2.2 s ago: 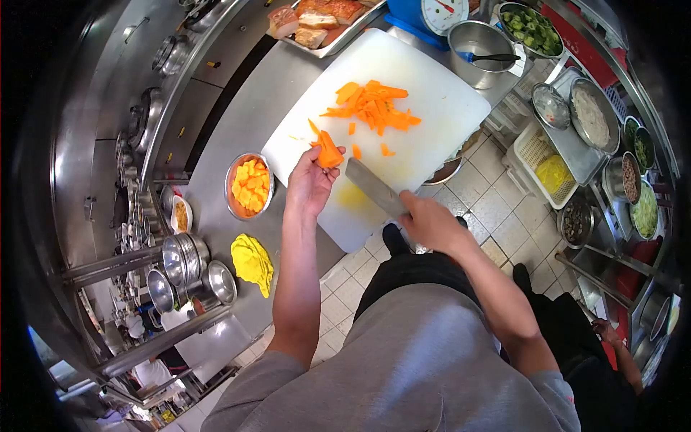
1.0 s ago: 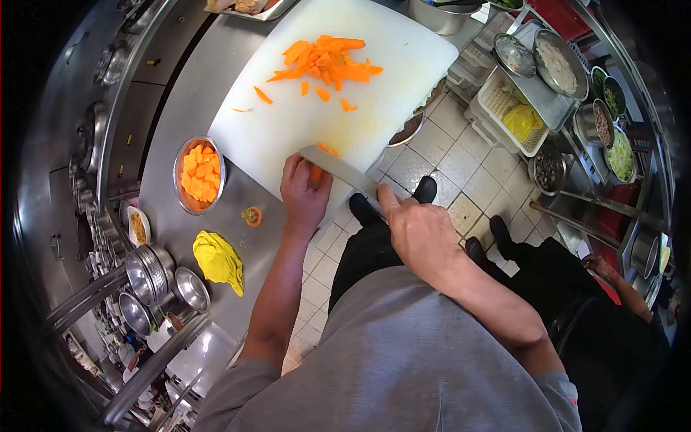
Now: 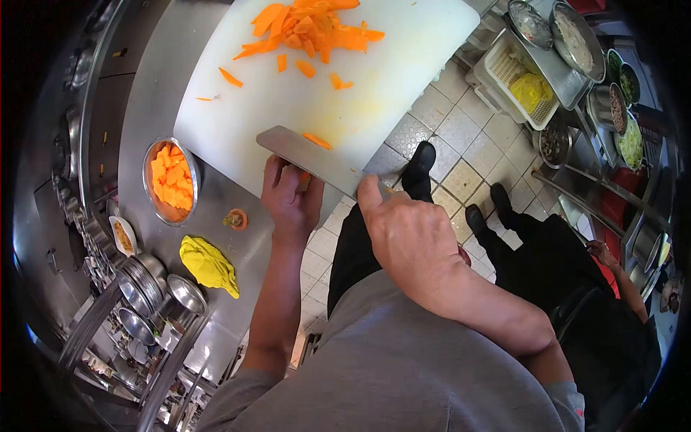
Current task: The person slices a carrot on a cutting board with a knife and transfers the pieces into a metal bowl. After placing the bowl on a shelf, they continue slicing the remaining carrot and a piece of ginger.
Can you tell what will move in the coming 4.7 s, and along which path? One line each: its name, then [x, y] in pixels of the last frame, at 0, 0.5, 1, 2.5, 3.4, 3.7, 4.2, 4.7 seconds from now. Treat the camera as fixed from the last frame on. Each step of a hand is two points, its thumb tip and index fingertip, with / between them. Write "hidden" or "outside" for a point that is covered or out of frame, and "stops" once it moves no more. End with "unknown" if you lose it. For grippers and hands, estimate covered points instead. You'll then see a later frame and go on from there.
steel cleaver with red handle: [317, 163] [320, 148] [354, 161] [339, 168] [314, 123] [316, 121] [396, 97] [447, 146]
carrot chunk: [309, 164] [313, 156] [269, 162] [308, 156] [309, 151] [309, 151] [310, 148] [345, 128]
left hand: [320, 168]/[312, 156] [319, 165]/[312, 150] [280, 170]/[259, 158] [314, 166]/[308, 150] [313, 165]/[311, 149] [315, 166]/[312, 149] [307, 157]/[293, 132] [335, 130]/[328, 108]
right hand: [387, 213]/[381, 189] [389, 199]/[385, 187] [411, 196]/[410, 186] [406, 219]/[403, 203] [356, 157]/[372, 155] [354, 156]/[367, 153] [431, 163]/[435, 159] [461, 202]/[466, 195]

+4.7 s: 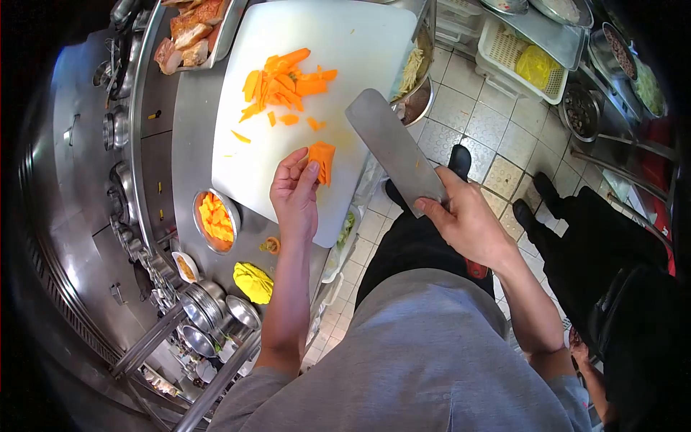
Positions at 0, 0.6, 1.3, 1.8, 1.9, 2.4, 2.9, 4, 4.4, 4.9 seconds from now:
steel cleaver with red handle: [399, 154] [415, 160] [441, 135] [438, 128] [438, 127] [427, 127] [415, 129] [411, 115] [414, 101] [420, 87]
carrot chunk: [321, 162] [335, 138] [370, 80] [364, 75] [365, 74] [366, 83] [373, 86] [381, 70] stops
left hand: [311, 166]/[304, 149] [333, 144]/[321, 127] [369, 94]/[367, 72] [372, 89]/[364, 63] [373, 88]/[364, 63] [372, 99]/[362, 75] [379, 103]/[375, 71] [384, 85]/[382, 54] stops
right hand: [424, 203]/[434, 195] [434, 209]/[441, 194] [443, 175]/[439, 169] [441, 171]/[435, 160] [440, 171]/[435, 159] [432, 169]/[425, 160] [423, 165]/[411, 156] [421, 147]/[400, 138] [422, 134]/[405, 128] [424, 124]/[427, 124]

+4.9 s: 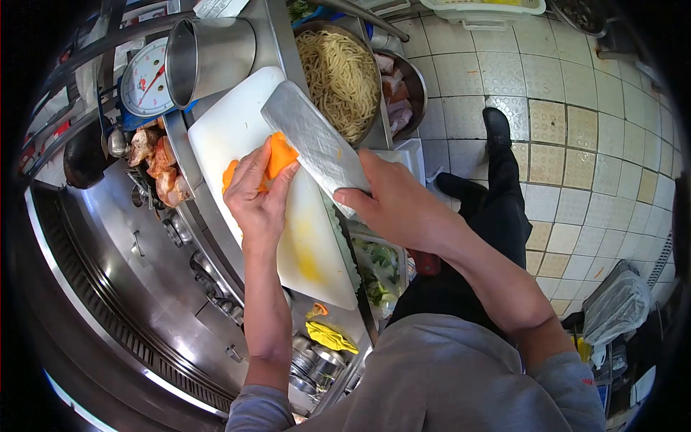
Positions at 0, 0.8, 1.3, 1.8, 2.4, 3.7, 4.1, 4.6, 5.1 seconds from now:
steel cleaver with red handle: [321, 148] [247, 238] [268, 254] [266, 245] [285, 246] [253, 233] [264, 256] [269, 248] [290, 251]
carrot chunk: [281, 154] [241, 244] [250, 256] [261, 253] [277, 251] [286, 250] [271, 276] [270, 273] [275, 270]
left hand: [294, 165]/[270, 139] [254, 250]/[233, 234] [263, 261]/[241, 246] [270, 257]/[249, 245] [288, 254]/[269, 242] [293, 256]/[278, 246] [267, 284]/[260, 260] [281, 276]/[260, 267] [280, 263]/[264, 264]
right hand: [343, 192]/[360, 178] [279, 266]/[292, 248] [293, 287]/[296, 263] [292, 276]/[295, 257] [318, 273]/[327, 253] [288, 246]/[289, 230] [300, 265]/[296, 255] [306, 266]/[307, 254] [324, 267]/[324, 256]

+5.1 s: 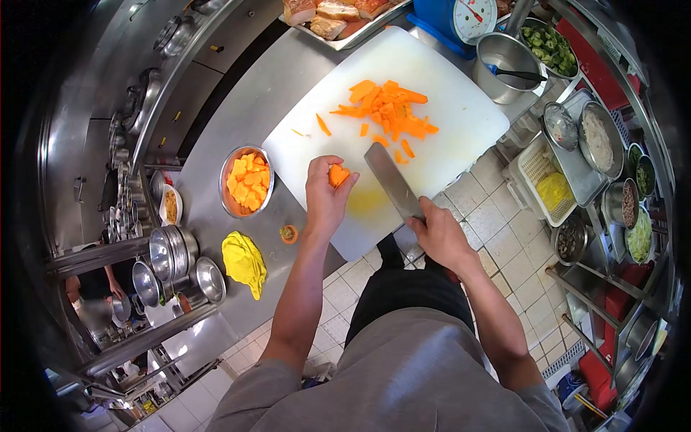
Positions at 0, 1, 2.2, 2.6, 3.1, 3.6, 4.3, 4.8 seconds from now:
steel cleaver with red handle: [395, 185] [391, 182] [369, 201] [369, 202] [334, 178] [341, 173] [360, 202] [361, 204]
carrot chunk: [339, 175] [343, 181] [350, 192] [349, 190] [348, 183] [348, 190] stops
left hand: [352, 176]/[338, 161] [344, 192]/[339, 162] [352, 210]/[350, 193] stops
right hand: [415, 220]/[422, 214] [417, 224]/[418, 213] [426, 233]/[418, 222] [423, 230]/[418, 223] [377, 198]/[375, 194] [377, 193]/[382, 188] [409, 235]/[406, 220] [416, 238]/[407, 220]

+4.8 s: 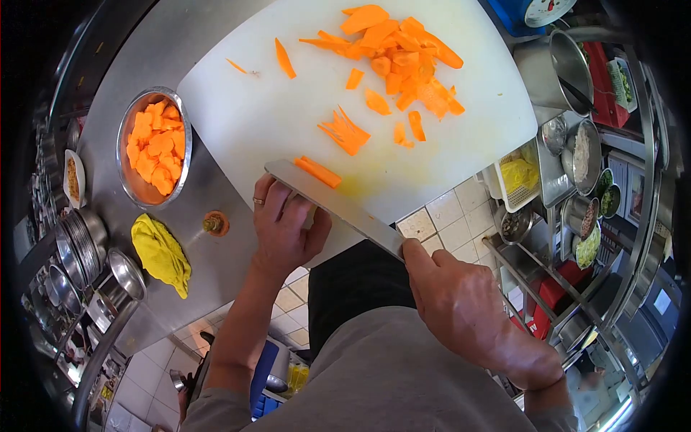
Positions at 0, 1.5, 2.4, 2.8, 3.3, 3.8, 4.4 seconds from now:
steel cleaver with red handle: [339, 207] [325, 203] [298, 173] [327, 210] [315, 201] [287, 155] [320, 206]
right hand: [423, 276]/[414, 249] [402, 268]/[407, 263] [375, 232]/[375, 219] [403, 276]/[403, 261] [392, 264]/[395, 257] [352, 208]/[352, 196] [395, 272]/[390, 247]

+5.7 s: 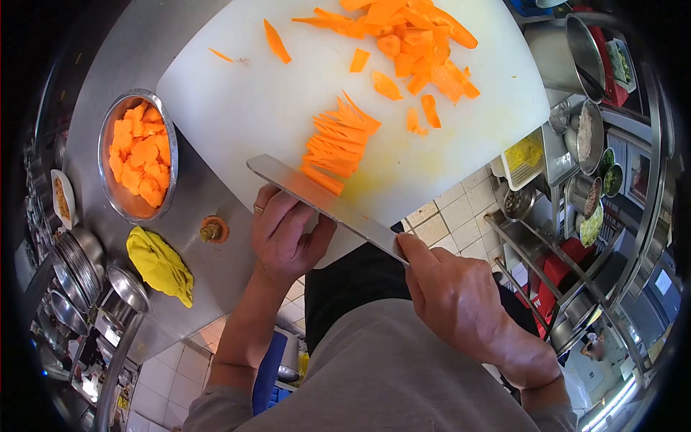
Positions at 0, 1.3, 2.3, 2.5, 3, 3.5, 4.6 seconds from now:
steel cleaver with red handle: [329, 205] [303, 125] [481, 93] [481, 95] [476, 92] [479, 92] [428, 111]
carrot chunk: [326, 173] [335, 166] [356, 187] [295, 182] [127, 172] [129, 144] [109, 198]
left hand: [324, 207]/[321, 196] [325, 205]/[332, 190] [337, 198]/[357, 171] [296, 201]/[288, 164] [134, 207]/[110, 179] [131, 152]/[121, 137] [134, 235]/[121, 238]
right hand: [415, 271]/[410, 244] [393, 206]/[388, 178] [473, 168]/[474, 153] [474, 167]/[473, 158] [471, 165]/[471, 149] [472, 164]/[474, 152] [455, 181]/[461, 155]

